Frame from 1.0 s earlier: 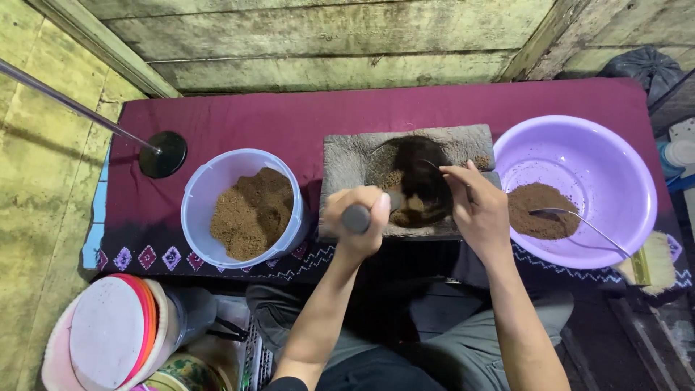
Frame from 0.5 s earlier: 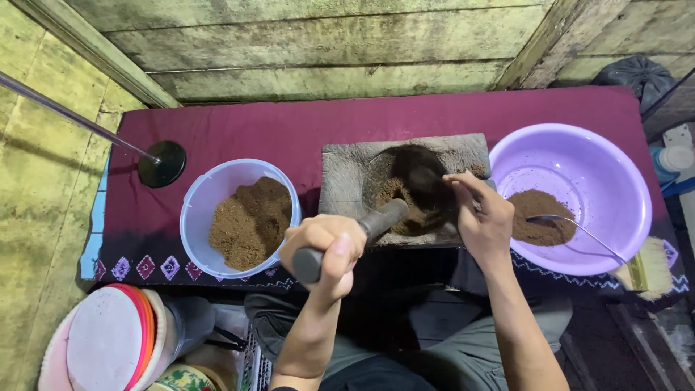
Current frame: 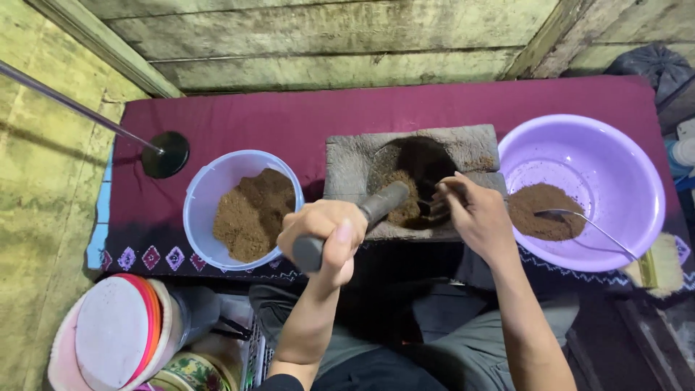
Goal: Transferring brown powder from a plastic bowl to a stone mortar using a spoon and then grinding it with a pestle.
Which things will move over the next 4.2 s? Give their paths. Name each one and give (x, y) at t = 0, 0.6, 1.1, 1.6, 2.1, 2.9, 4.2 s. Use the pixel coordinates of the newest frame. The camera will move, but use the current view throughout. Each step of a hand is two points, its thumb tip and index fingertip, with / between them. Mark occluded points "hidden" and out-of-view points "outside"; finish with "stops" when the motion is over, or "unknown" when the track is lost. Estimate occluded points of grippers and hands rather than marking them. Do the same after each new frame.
dark grey pestle: (356, 219) (365, 222) (367, 223) (363, 226) (365, 222) (356, 233) (351, 225)
small metal spoon: (437, 203) (429, 201) (430, 198) (433, 209) (436, 206) (426, 203) (448, 194)
left hand: (354, 221)/(338, 253) (371, 217)/(359, 248) (375, 210)/(370, 233) (378, 206)/(368, 233) (382, 201)/(374, 225) (368, 234)/(355, 263) (361, 218)/(349, 252)
right hand: (446, 191)/(437, 189) (446, 189)/(435, 186) (439, 196)/(425, 195) (443, 200)/(435, 194) (449, 195)/(439, 189) (441, 193)/(433, 189) (448, 184)/(435, 177)

